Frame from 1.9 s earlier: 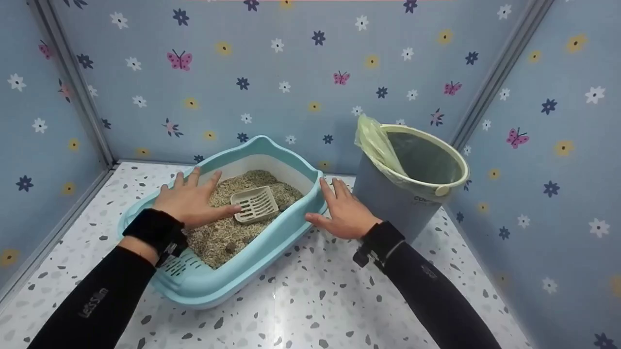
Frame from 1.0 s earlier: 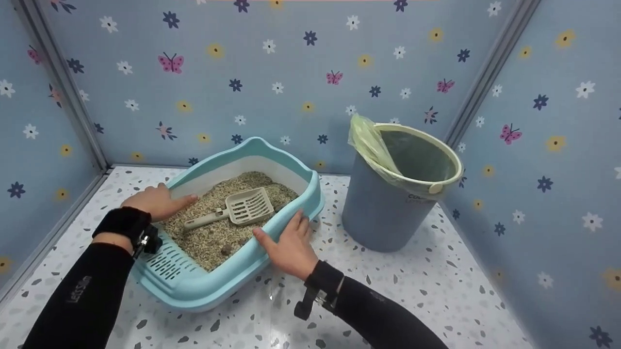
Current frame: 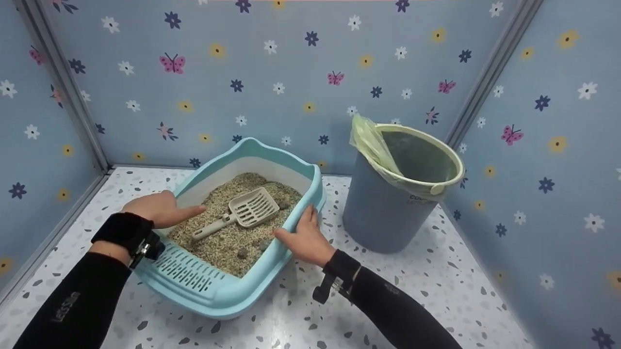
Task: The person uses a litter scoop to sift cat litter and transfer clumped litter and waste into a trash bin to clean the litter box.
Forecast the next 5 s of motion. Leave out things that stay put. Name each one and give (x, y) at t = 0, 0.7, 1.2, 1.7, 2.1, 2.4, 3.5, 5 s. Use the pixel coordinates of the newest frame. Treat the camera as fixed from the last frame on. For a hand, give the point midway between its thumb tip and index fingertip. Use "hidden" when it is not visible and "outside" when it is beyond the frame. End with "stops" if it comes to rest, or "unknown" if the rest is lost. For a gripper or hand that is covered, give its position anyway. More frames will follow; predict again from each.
light blue litter box: (233, 230) (240, 230) (252, 234) (260, 235) (265, 236) (270, 239) (276, 245) (276, 245)
left hand: (180, 205) (170, 213) (181, 234) (192, 209) (199, 211) (206, 218) (215, 217) (216, 220)
right hand: (289, 211) (288, 220) (304, 214) (309, 213) (314, 215) (320, 219) (293, 241) (277, 240)

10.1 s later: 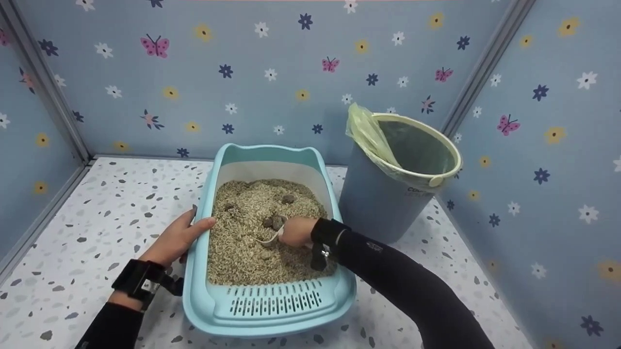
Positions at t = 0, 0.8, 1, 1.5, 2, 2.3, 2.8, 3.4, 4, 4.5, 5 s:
beige slotted litter scoop: hidden (268, 230) (268, 226) (266, 210) (274, 203) (285, 201) (289, 201) (282, 199) (292, 208) (266, 209) (270, 218)
brown litter clumps: hidden (274, 220) (276, 217) (276, 206) (283, 200) (292, 198) (296, 200) (287, 196) (298, 208) (273, 207) (272, 216)

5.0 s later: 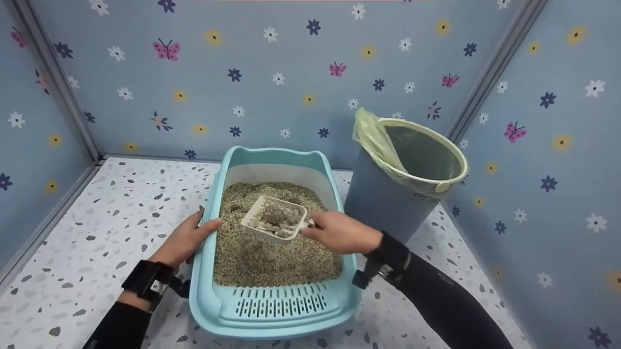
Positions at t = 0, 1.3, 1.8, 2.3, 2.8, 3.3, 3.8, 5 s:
beige slotted litter scoop: (276, 220) hidden (271, 225) (267, 228) (272, 234) (278, 240) (277, 240) (295, 212)
brown litter clumps: (278, 218) hidden (275, 224) (273, 228) (275, 234) (282, 242) (282, 240) (300, 212)

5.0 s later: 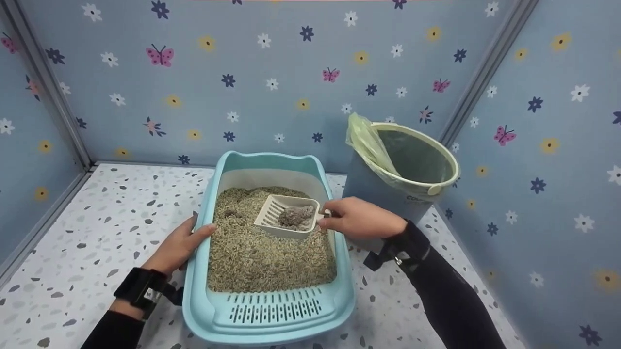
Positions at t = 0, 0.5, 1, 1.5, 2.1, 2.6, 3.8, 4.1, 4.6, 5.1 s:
beige slotted litter scoop: (289, 216) (311, 173) (359, 130) (392, 129) (400, 142) (398, 141) (387, 135) (344, 165) (311, 213) (310, 232)
brown litter clumps: (295, 216) (316, 175) (363, 130) (393, 129) (399, 147) hidden hidden hidden hidden hidden
right hand: (311, 218) (335, 181) (378, 143) (408, 145) (410, 158) (420, 153) (407, 154) (365, 171) (330, 200) (303, 195)

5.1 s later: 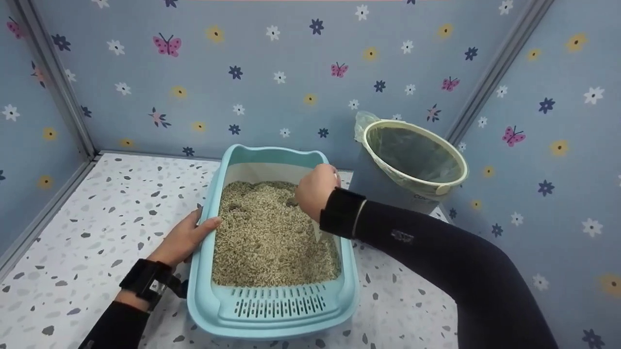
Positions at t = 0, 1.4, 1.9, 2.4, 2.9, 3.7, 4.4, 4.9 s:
beige slotted litter scoop: (316, 228) (315, 209) (309, 204) (302, 199) (277, 196) (261, 194) (255, 197) (250, 199)
right hand: (310, 191) (307, 178) (304, 178) (303, 174) (282, 189) (267, 193) stops

